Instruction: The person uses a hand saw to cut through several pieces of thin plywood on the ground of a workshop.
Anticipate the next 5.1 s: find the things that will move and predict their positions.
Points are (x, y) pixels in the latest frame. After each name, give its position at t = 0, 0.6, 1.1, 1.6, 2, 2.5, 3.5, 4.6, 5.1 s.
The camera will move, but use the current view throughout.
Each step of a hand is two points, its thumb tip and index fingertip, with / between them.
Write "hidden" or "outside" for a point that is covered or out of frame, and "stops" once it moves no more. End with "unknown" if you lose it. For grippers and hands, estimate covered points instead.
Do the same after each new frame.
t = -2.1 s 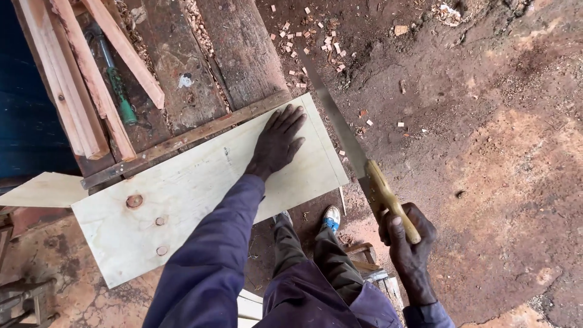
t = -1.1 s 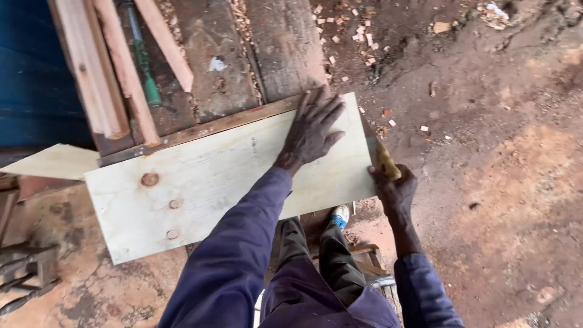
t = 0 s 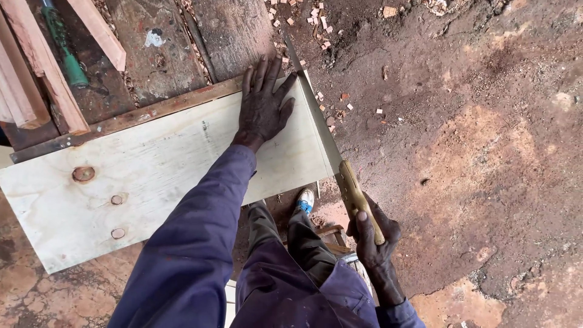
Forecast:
hand saw with wooden handle: (333, 155) (336, 171) (316, 103) (308, 87) (342, 184) (328, 152) (314, 112) (340, 188) (328, 153)
right hand: (362, 212)/(355, 190) (361, 239)/(364, 227) (338, 156)/(335, 142) (329, 135)/(327, 128) (371, 245)/(365, 226) (351, 206)/(348, 191) (341, 164)/(338, 163) (372, 265)/(368, 255) (352, 211)/(345, 202)

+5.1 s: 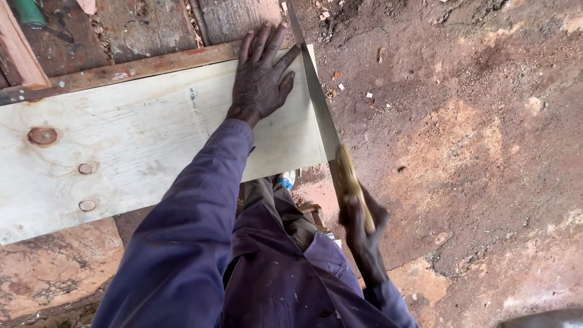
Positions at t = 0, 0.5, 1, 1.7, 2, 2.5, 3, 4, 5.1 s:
hand saw with wooden handle: (330, 138) (320, 96) (333, 156) (324, 96) (346, 205) (325, 138) (323, 113) (343, 198) (327, 127)
left hand: (294, 70)/(302, 43) (296, 70)/(302, 45) (293, 71)/(301, 45) (299, 157)/(313, 116) (293, 163)/(305, 115) (292, 165)/(305, 115) (291, 163)/(307, 115) (295, 165)/(307, 115) (292, 160)/(308, 116)
right hand: (349, 201)/(341, 190) (339, 151)/(330, 144) (356, 209)/(348, 211) (342, 154)/(331, 148) (370, 271)/(364, 251) (346, 193)/(334, 191) (337, 169)/(330, 163) (372, 266)/(368, 251) (337, 164)/(324, 170)

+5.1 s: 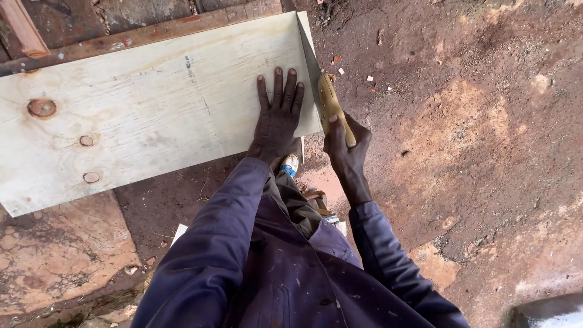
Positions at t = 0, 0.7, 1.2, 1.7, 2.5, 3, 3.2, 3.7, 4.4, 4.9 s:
hand saw with wooden handle: (321, 84) (323, 92) (336, 157) (329, 97) (348, 182) (330, 104) (345, 162) (330, 97) (330, 88) (338, 133)
plywood sheet with three knots: (148, 113) (149, 114) (147, 113) (152, 111) (152, 92) (151, 91) (151, 83) stops
left hand: (289, 130)/(303, 81) (294, 135)/(304, 81) (291, 130)/(302, 81) (313, 156)/(314, 124) (297, 98)/(281, 118) (298, 99)/(284, 120) (296, 95)/(279, 118) (298, 93)/(280, 115) stops
right hand: (332, 120)/(320, 130) (336, 131)/(335, 129) (360, 208)/(349, 204) (340, 135)/(331, 129) (376, 250)/(374, 232) (346, 145)/(334, 142) (361, 219)/(360, 202) (341, 137)/(328, 142) (343, 126)/(330, 127) (354, 181)/(347, 174)

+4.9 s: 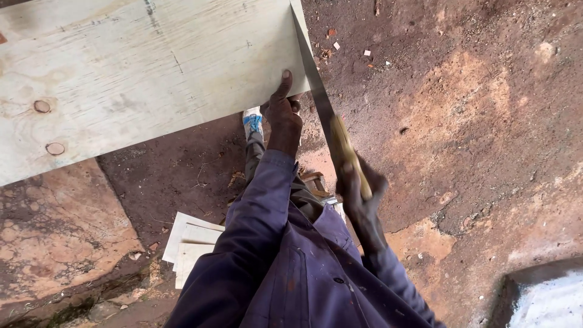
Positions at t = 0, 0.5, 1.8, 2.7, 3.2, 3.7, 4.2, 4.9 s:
hand saw with wooden handle: (329, 118) (340, 163) (320, 94) (347, 157) (341, 157) (324, 98) (341, 155) (332, 146)
left hand: (287, 72)/(272, 95) (286, 75)/(273, 92) (290, 77)/(268, 93) (291, 77)/(280, 91) (291, 72)/(280, 75) stops
right hand: (347, 169)/(339, 161) (365, 225)/(360, 203) (346, 142)/(338, 134) (374, 219)/(364, 200) (371, 219)/(367, 195) (340, 142)/(330, 132) (363, 213)/(358, 206) (361, 194)/(365, 180)

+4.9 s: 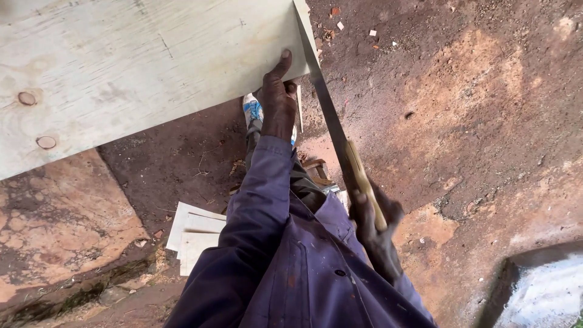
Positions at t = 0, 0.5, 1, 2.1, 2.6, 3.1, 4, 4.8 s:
hand saw with wooden handle: (337, 135) (343, 148) (329, 96) (360, 114) (352, 33) outside outside outside
plywood sheet with three knots: (122, 55) (124, 53) (121, 48) (115, 50) (119, 59) (169, 93) (172, 143) (148, 241)
left hand: (293, 54)/(280, 60) (290, 54)/(278, 63) (291, 52)/(284, 59) (285, 52)/(273, 65) (223, 97)/(229, 105) (171, 142)/(178, 129) (187, 201)/(214, 215) (150, 284)/(168, 287)
right hand: (366, 185)/(371, 170) (364, 206)/(359, 196) (346, 148)/(345, 133) (383, 179)/(366, 177) (402, 118)/(372, 139) outside outside (136, 189)/(160, 186)

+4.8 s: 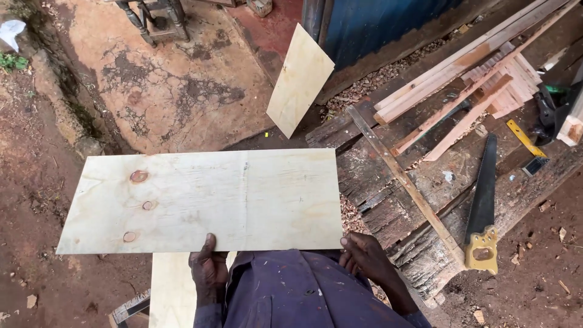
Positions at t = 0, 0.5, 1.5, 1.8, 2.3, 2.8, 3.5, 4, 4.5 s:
plywood sheet with three knots: (205, 202) (220, 175) (300, 94) (303, 96) (308, 97) (311, 87) stops
plain pale plywood sheet: (173, 292) (173, 292) (173, 292) (173, 292) (173, 292) (173, 292) (173, 292) (183, 311) (181, 311)
left hand: (213, 234)/(212, 251) (212, 201)/(217, 201) (248, 227)/(255, 236) (246, 215)/(254, 225) (246, 213)/(253, 220) (245, 220)/(253, 226) (238, 273)/(247, 275) (222, 290)/(230, 291) (209, 312)/(223, 298)
right hand: (343, 238)/(345, 251) (301, 144)/(302, 145) (307, 60)/(314, 62) (314, 62)/(317, 56) (318, 63)/(321, 58) (302, 83)/(302, 77) (231, 216)/(232, 214) (210, 222)/(212, 207) (210, 242)/(212, 240)

